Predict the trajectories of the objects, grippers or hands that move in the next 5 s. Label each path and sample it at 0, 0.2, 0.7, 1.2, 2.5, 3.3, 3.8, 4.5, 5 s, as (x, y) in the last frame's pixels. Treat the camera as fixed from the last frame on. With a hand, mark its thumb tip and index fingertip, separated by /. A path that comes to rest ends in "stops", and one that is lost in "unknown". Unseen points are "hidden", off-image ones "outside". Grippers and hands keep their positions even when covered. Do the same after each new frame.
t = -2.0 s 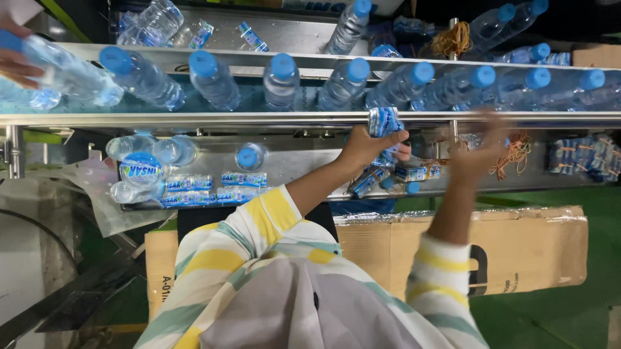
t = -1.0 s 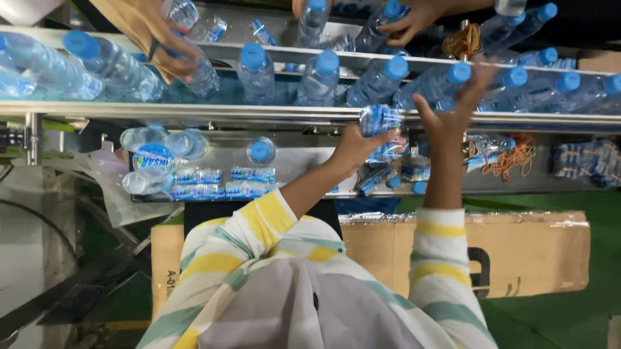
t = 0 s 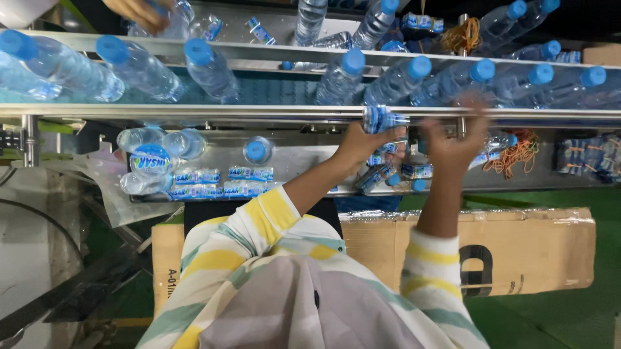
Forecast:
bundle of blue label sleeves: (381, 129) (380, 135) (387, 132) (389, 133) (381, 141) (383, 146) (395, 143) (403, 139) (401, 131)
blue label sleeve: hidden hidden hidden hidden hidden hidden hidden (435, 131) (485, 75)
left hand: (401, 131)/(384, 137) (401, 125)/(398, 142) (404, 134)/(410, 128) (409, 131)/(400, 136) (401, 125)/(402, 151) (393, 149)/(405, 155) (407, 148)/(420, 145) (412, 136)/(407, 137) (415, 135)/(425, 137)
right hand: (414, 119)/(447, 106) (439, 118)/(443, 122) (449, 79)/(536, 52) (421, 130)/(437, 119) (476, 70)/(473, 74) (516, 68)/(523, 67) (500, 72)/(513, 69) (439, 136)/(446, 137) (468, 77)/(493, 62)

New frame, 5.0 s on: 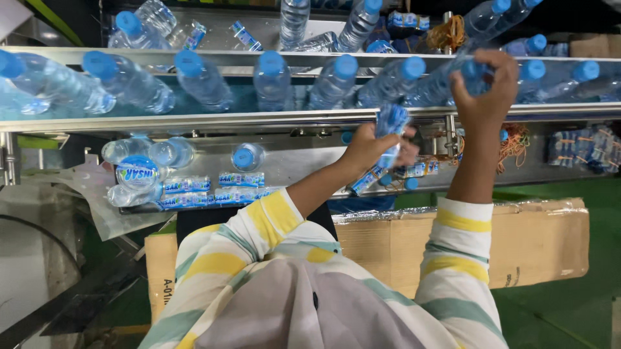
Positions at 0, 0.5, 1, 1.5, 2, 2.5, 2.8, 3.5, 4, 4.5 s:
bundle of blue label sleeves: (390, 131) (382, 129) (370, 138) (379, 136) (380, 131) (376, 140) (379, 129) (367, 139) (366, 129) (361, 134)
blue label sleeve: hidden (414, 132) (440, 75) hidden hidden hidden hidden hidden hidden hidden
left hand: (404, 134)/(414, 136) (404, 122)/(397, 141) (383, 132)/(392, 145) (396, 133)/(388, 135) (399, 126)/(362, 135) (395, 126)/(396, 146) (391, 133)/(397, 129) (386, 120)/(392, 143) (384, 124)/(388, 126) (378, 119)/(384, 136)
right hand: (455, 74)/(478, 59) (428, 124)/(433, 131) (420, 80)/(444, 60) (442, 66)/(541, 36) (472, 66)/(582, 64) (463, 81)/(468, 83) (443, 80)/(502, 40) (425, 77)/(431, 81) (426, 83)/(489, 46) (409, 105)/(420, 107)

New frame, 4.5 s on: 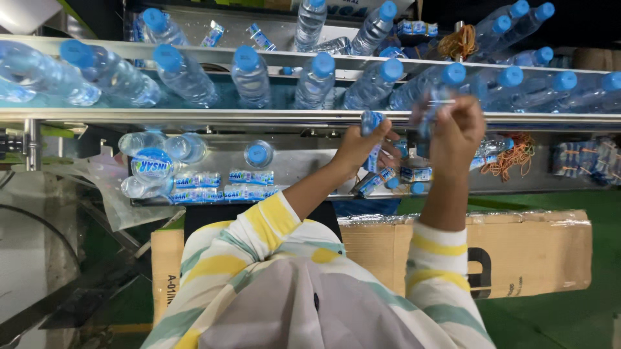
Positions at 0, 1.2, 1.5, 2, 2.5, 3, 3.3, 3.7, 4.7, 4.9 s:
bundle of blue label sleeves: (372, 136) (368, 135) (369, 125) (356, 125) (362, 127) (364, 133) (375, 135) (379, 132) (399, 129) (398, 133)
blue label sleeve: hidden hidden hidden hidden (384, 146) (414, 139) (400, 150) (408, 141) hidden hidden
left hand: (390, 121)/(394, 139) (382, 133)/(393, 129) (395, 126)/(388, 126) (375, 121)/(366, 132) (386, 125)/(377, 128) (390, 132)/(392, 116) (396, 147)/(394, 139) (394, 138)/(387, 137) (421, 130)/(420, 133) (424, 129)/(418, 138)
right hand: (421, 109)/(432, 111) (413, 86)/(448, 52) (407, 111)/(451, 90) (376, 132)/(379, 123) (387, 152)/(392, 136) (427, 139)/(431, 137) (410, 147)/(392, 139) (415, 143)/(427, 134) (511, 94)/(581, 70) (524, 91)/(607, 75)

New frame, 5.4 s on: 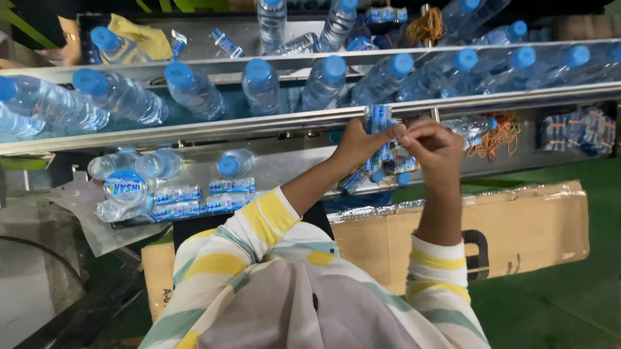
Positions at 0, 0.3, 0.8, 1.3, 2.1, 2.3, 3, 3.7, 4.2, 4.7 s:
bundle of blue label sleeves: (378, 131) (372, 129) (369, 139) (369, 134) (365, 140) (365, 128) (373, 138) stops
blue label sleeve: hidden (387, 134) (484, 46) hidden hidden hidden hidden hidden hidden hidden
left hand: (395, 129)/(383, 135) (388, 134)/(377, 132) (363, 112)/(392, 144) (380, 133)/(389, 123) (377, 140)/(384, 138) (385, 128)/(382, 128) (384, 140)/(384, 143) (395, 123)/(393, 140) (395, 129)/(375, 131) (406, 127)/(396, 142)
right hand: (394, 143)/(403, 140) (390, 141)/(398, 133) (473, 50)/(481, 57) (463, 71)/(550, 49) (444, 66)/(464, 52) (435, 73)/(512, 37) (459, 65)/(486, 50) (493, 76)/(499, 80) (478, 74)/(548, 58) (461, 93)/(467, 97)

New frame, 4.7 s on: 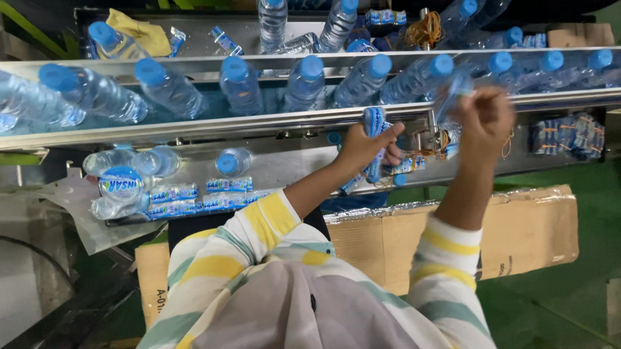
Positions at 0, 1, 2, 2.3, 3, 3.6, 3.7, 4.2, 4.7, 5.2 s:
bundle of blue label sleeves: (375, 139) (369, 135) (370, 133) (363, 130) (366, 126) (357, 141) (353, 140) (359, 145) (366, 123) (371, 136)
left hand: (405, 128)/(394, 144) (389, 128)/(366, 137) (384, 131)/(374, 140) (386, 129)/(358, 142) (375, 130)/(376, 123) (372, 127)/(381, 147) (370, 130)/(378, 147) (371, 147)/(386, 150) (388, 120)/(391, 130) (392, 122)/(392, 143)
right hand: (459, 96)/(464, 100) (473, 80)/(557, 60) (451, 74)/(525, 39) (403, 131)/(410, 127) (421, 79)/(486, 38) (400, 65)/(400, 60) (404, 57)/(406, 51) (440, 54)/(442, 52) (447, 65)/(524, 34) (424, 116)/(429, 118)

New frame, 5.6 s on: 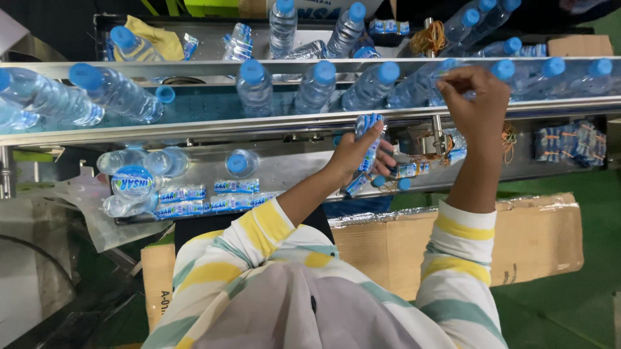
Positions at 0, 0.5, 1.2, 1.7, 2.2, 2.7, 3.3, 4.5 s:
bundle of blue label sleeves: (367, 143) (379, 125) (378, 142) (378, 144) (380, 138) (381, 156) (376, 137) (382, 138)
blue label sleeve: hidden hidden (484, 59) (511, 73) hidden hidden hidden hidden
left hand: (382, 124)/(392, 152) (399, 127)/(401, 130) (399, 127)/(403, 151) (396, 133)/(404, 153) (402, 141)/(390, 139) (396, 150)/(403, 162) (400, 132)/(366, 146) (406, 132)/(374, 146)
right hand: (443, 79)/(448, 76) (444, 84)/(526, 46) (494, 70)/(490, 68) (500, 70)/(522, 53) (441, 137)/(462, 125) (495, 68)/(500, 70) (489, 74)/(580, 61) (418, 141)/(424, 140)

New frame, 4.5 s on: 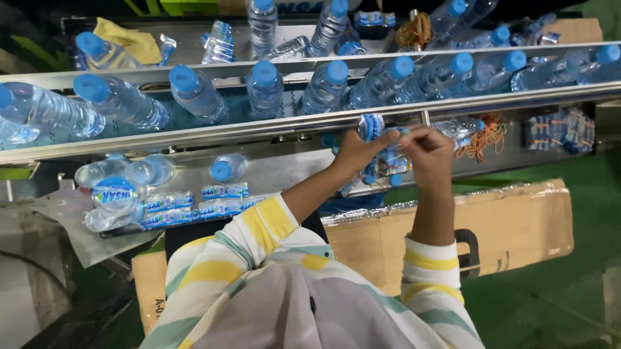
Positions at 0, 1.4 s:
left hand: (396, 131)/(364, 145) (383, 145)/(389, 157)
right hand: (408, 138)/(414, 137) (493, 59)/(518, 47)

